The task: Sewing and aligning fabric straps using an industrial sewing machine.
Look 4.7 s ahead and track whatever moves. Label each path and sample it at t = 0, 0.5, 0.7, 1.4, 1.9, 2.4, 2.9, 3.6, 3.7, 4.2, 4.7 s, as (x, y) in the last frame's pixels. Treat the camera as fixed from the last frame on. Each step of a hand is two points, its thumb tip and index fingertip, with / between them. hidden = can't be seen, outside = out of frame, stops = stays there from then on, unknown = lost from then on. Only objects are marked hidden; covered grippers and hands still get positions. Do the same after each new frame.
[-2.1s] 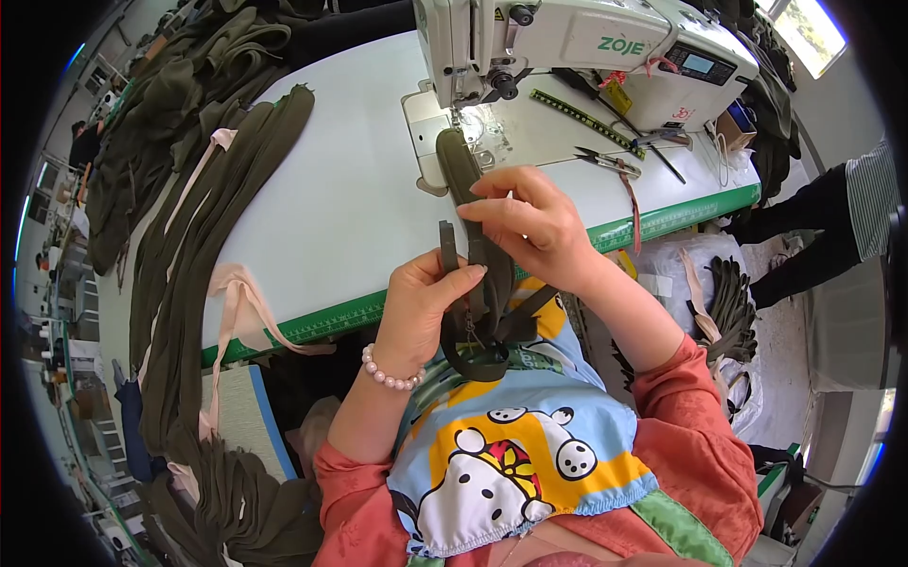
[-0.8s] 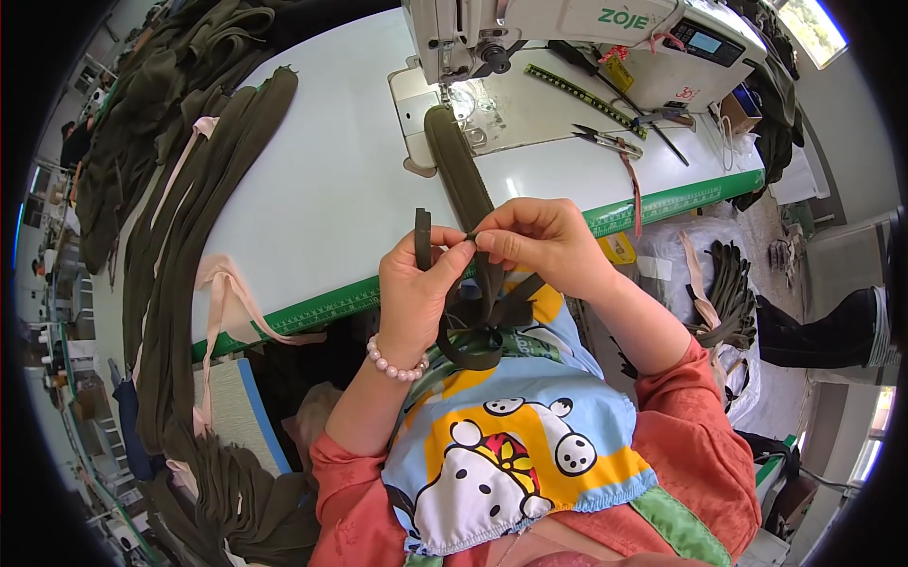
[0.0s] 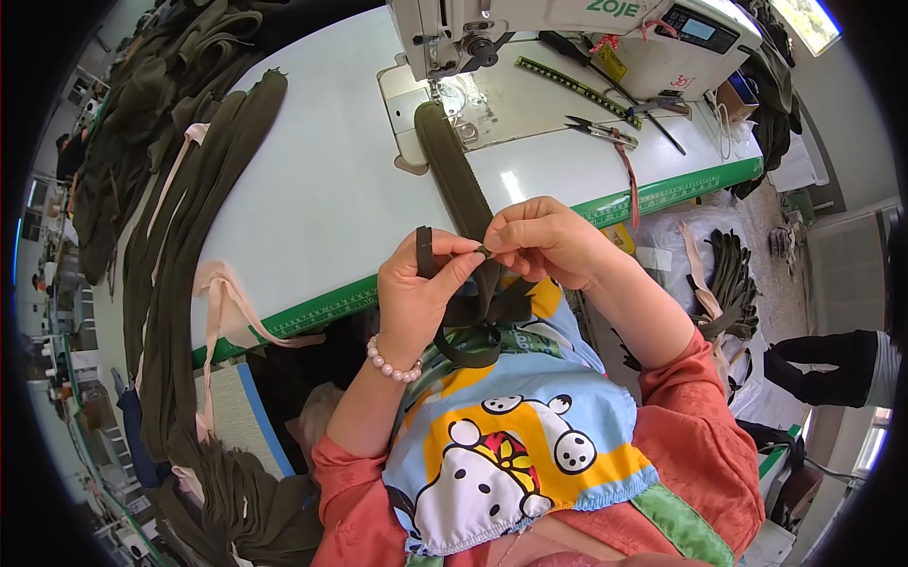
wide olive fabric strap: (470, 215) (470, 215) (470, 215) (470, 215) (471, 219) (469, 199) stops
narrow olive zipper tape: (447, 340) (449, 340) (446, 339) (457, 339) (483, 290) (472, 258) (474, 253) stops
left hand: (474, 256)/(471, 246) (480, 262)/(477, 253) (465, 248)/(459, 242) (467, 243)/(464, 230) (458, 163)/(427, 131) (450, 172)/(444, 134) (453, 180)/(446, 147) unknown
right hand: (494, 235)/(491, 246) (488, 246)/(498, 263) (482, 242)/(487, 258) (477, 238)/(478, 242) (452, 126)/(453, 124) (451, 132)/(455, 130) (454, 131)/(462, 133) (456, 129)/(463, 133) (456, 128)/(463, 131) (476, 130)/(460, 118) (488, 145)/(459, 130)

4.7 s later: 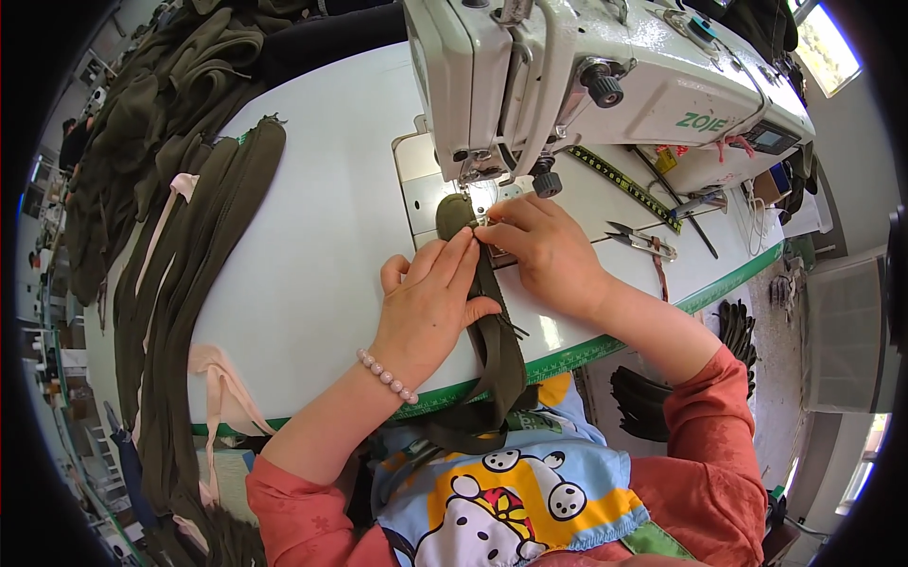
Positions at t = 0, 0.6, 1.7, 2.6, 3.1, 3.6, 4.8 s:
narrow olive zipper tape: (491, 371) (473, 361) stops
left hand: (491, 308)/(470, 248) (482, 280)/(467, 218) (481, 274)/(464, 216) (484, 274)/(464, 216) (481, 271)/(465, 216) (457, 275)/(466, 237) (456, 279)/(472, 264)
right hand: (518, 248)/(487, 229) (507, 227)/(479, 204) (514, 221)/(476, 197) (516, 221)/(476, 196) (513, 221)/(477, 196) (526, 220)/(500, 198) (523, 279)/(503, 274)

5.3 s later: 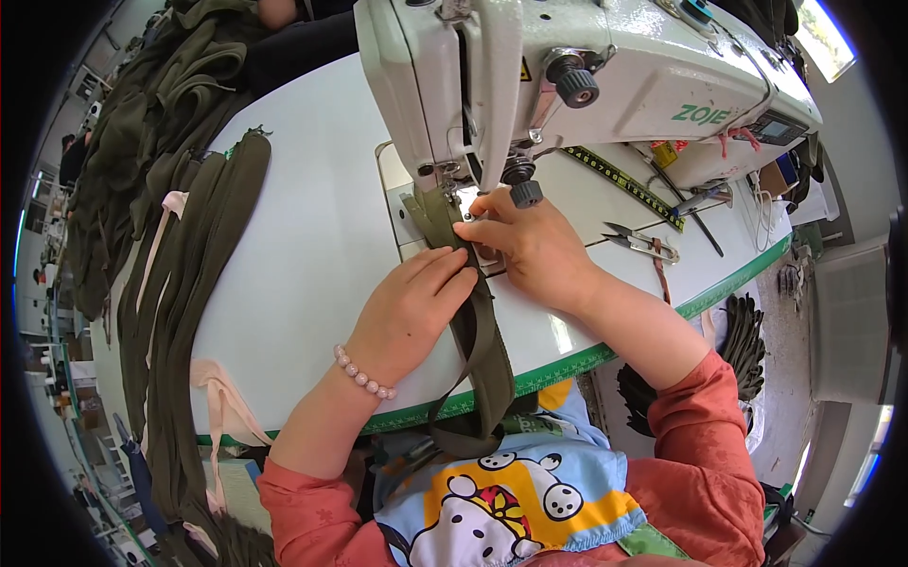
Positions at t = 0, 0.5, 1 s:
left hand: (451, 296)/(468, 271) (449, 295)/(469, 270) (450, 275)/(459, 247)
right hand: (497, 250)/(465, 230) (499, 248)/(466, 224) (502, 240)/(462, 208)

